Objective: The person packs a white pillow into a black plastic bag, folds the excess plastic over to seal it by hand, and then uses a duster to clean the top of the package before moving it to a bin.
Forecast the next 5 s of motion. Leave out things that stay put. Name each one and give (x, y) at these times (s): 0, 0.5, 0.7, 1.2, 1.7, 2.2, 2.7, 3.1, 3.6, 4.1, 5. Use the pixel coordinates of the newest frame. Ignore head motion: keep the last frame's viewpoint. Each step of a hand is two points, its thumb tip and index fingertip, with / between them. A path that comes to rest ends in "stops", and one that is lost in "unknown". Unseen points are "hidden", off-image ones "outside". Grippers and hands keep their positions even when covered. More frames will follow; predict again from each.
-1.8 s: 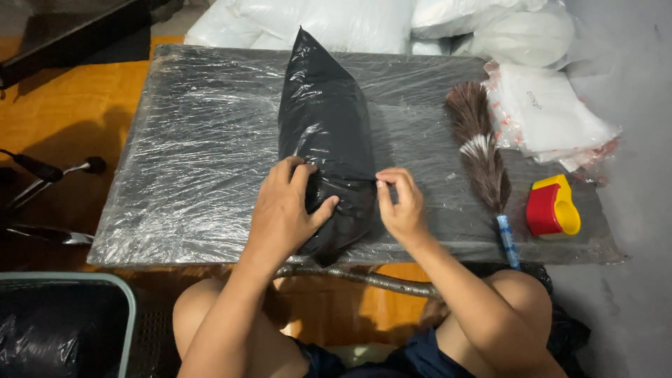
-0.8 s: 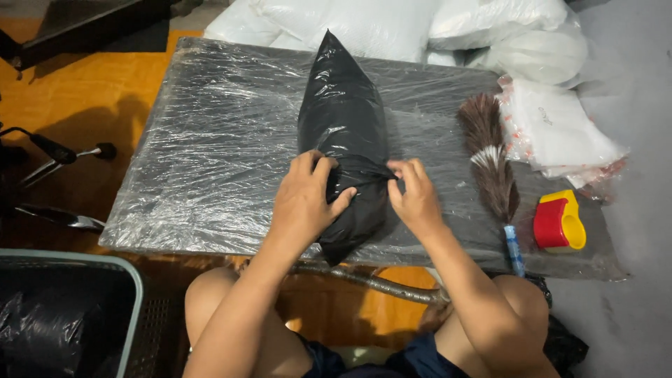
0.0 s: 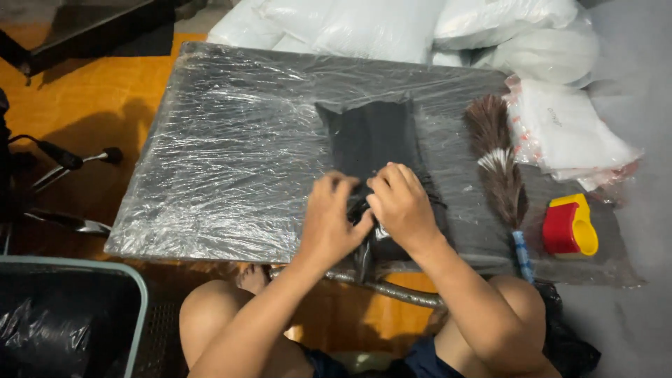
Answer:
left hand: (371, 217)/(358, 182) (379, 202)/(377, 199) (379, 204)/(379, 194) (385, 213)/(383, 214) (402, 204)/(396, 194) (393, 215)/(397, 205) (368, 221)/(368, 211) (388, 220)/(386, 208) (386, 223)/(382, 223) (385, 234)/(381, 222) (352, 168)/(334, 179)
right hand: (369, 181)/(370, 183) (422, 185)/(421, 171) (424, 191)/(418, 181) (429, 207)/(419, 201) (417, 203)/(416, 203) (417, 200)/(413, 189) (431, 207)/(423, 203) (411, 207)/(412, 204) (428, 218)/(417, 212) (431, 194)/(437, 176) (439, 200)/(430, 186)

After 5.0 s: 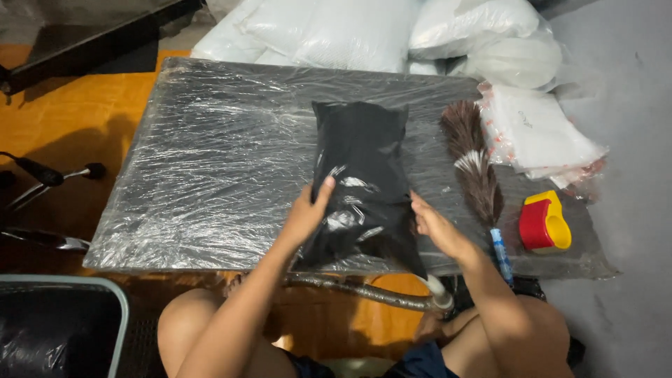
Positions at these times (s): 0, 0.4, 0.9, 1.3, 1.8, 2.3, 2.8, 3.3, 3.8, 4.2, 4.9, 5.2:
left hand: (332, 177)/(317, 189) (350, 194)/(341, 173) (403, 243)/(404, 219) (405, 238)/(407, 217) (405, 237)/(407, 214) (409, 245)/(402, 213) (409, 245)/(403, 213) (407, 250)/(394, 212) (380, 218)/(377, 200) (387, 221)/(377, 213) (335, 178)/(318, 193) (333, 178)/(316, 192)
right hand: (418, 205)/(410, 192) (407, 217)/(415, 199) (412, 215)/(412, 209) (407, 221)/(418, 210) (419, 208)/(423, 205) (408, 210)/(417, 204) (415, 213)/(418, 206) (412, 213)/(409, 203) (398, 218)/(394, 214) (397, 228)/(404, 209) (402, 210)/(410, 202) (371, 241)/(407, 197)

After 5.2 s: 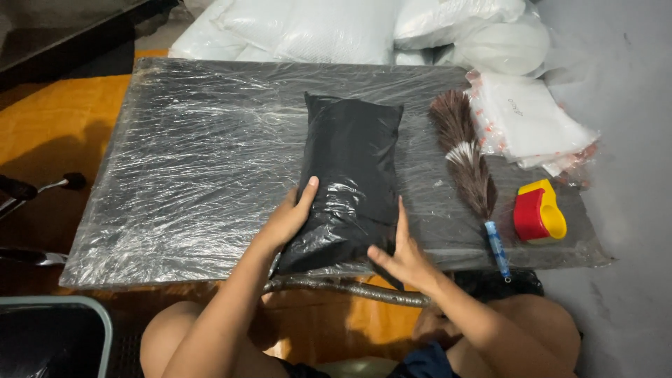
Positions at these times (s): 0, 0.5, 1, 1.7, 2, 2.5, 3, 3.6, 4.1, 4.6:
black plastic-wrapped pillow package: (348, 185) (353, 162) (349, 162) (376, 162) (380, 164) (377, 155) (388, 160) (403, 162) stops
left hand: (318, 179)/(303, 193) (303, 184)/(308, 172) (363, 220)/(348, 183) (405, 242)/(392, 200) (419, 255)/(403, 201) (378, 199)/(398, 182) (415, 220)/(408, 185) (433, 230)/(421, 190) (429, 225)/(425, 203) (381, 190)/(382, 180)
right hand: (360, 243)/(396, 194) (391, 229)/(388, 224) (437, 220)/(430, 215) (435, 187)/(431, 182) (423, 187)/(432, 171) (421, 184)/(419, 179) (429, 183)/(433, 176) (410, 179)/(414, 165) (407, 173)/(405, 168) (392, 189)/(392, 187)

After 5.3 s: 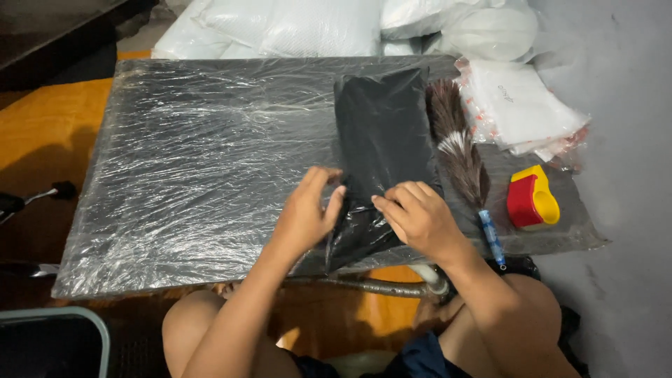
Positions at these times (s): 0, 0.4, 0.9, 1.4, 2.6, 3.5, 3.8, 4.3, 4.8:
left hand: (342, 192)/(341, 180) (342, 210)/(342, 198) (330, 228)/(330, 205) (333, 194)/(330, 188) (394, 227)/(384, 194) (372, 191)/(377, 187) (377, 206)/(383, 193) (349, 218)/(351, 187) (350, 213)/(345, 197)
right hand: (379, 200)/(375, 200) (409, 196)/(410, 184) (448, 190)/(444, 173) (417, 192)/(425, 175) (395, 202)/(390, 187) (386, 183)/(402, 187) (402, 186)/(405, 180) (407, 183)/(403, 169) (371, 193)/(376, 194)

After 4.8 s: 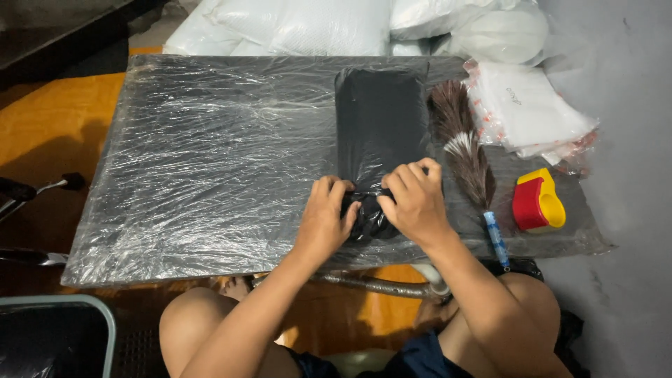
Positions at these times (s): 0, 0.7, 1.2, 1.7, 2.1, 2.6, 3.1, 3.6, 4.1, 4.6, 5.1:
black plastic-wrapped pillow package: (384, 153) (381, 154) (379, 151) (381, 150) (384, 150) (387, 157) (375, 162) (371, 155) (350, 156) (316, 142) (299, 133)
brown feather duster with blue handle: (466, 161) (466, 161) (466, 161) (466, 161) (466, 161) (466, 161) (466, 161) (466, 161) (466, 161) (466, 161) (460, 142)
left hand: (358, 206)/(353, 190) (352, 204)/(348, 192) (343, 203)/(340, 194) (344, 199)/(343, 189) (345, 201)/(346, 196) (353, 215)/(352, 205) (351, 168)/(334, 179) (368, 178)/(335, 176) (323, 164)/(283, 156) (338, 191)/(326, 160) (316, 170)/(281, 146)
right hand: (380, 186)/(384, 187) (428, 188)/(437, 163) (430, 193)/(426, 167) (415, 194)/(425, 168) (421, 194)/(428, 173) (453, 200)/(438, 183) (424, 162)/(424, 175) (420, 159)/(413, 172) (389, 168)/(392, 181) (444, 195)/(464, 180) (470, 194)/(477, 195)

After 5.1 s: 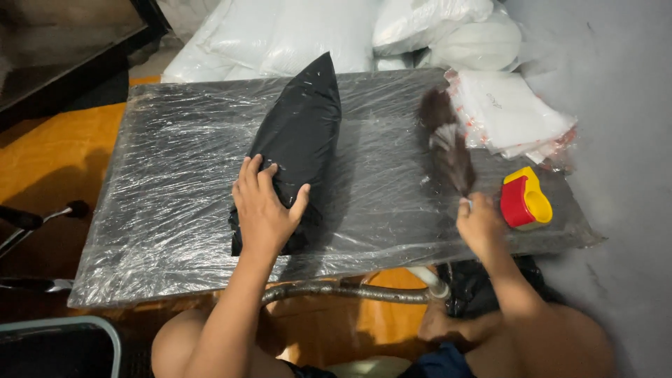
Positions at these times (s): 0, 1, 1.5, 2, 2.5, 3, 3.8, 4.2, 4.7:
black plastic-wrapped pillow package: (291, 155) (290, 158) (290, 159) (342, 180) (334, 176) (337, 168) (316, 164) (346, 148) (346, 162)
brown feather duster with blue handle: (449, 152) (317, 168) (366, 175) (411, 113) (400, 139) (444, 108) (370, 136) (346, 190) (426, 118)
left hand: (309, 188)/(275, 168) (301, 188)/(270, 171) (311, 192)/(278, 176) (393, 273)/(389, 236) (381, 273)/(380, 238) (365, 230)/(365, 206) (308, 191)/(278, 166) (361, 230)/(360, 208) (363, 226)/(358, 193)
right hand: (463, 202)/(470, 203) (371, 233)/(373, 223) (384, 233)/(374, 232) (458, 197)/(461, 173) (451, 210)/(449, 190) (456, 179)/(454, 190) (355, 203)/(362, 212) (445, 214)/(440, 189) (492, 169)/(500, 160)

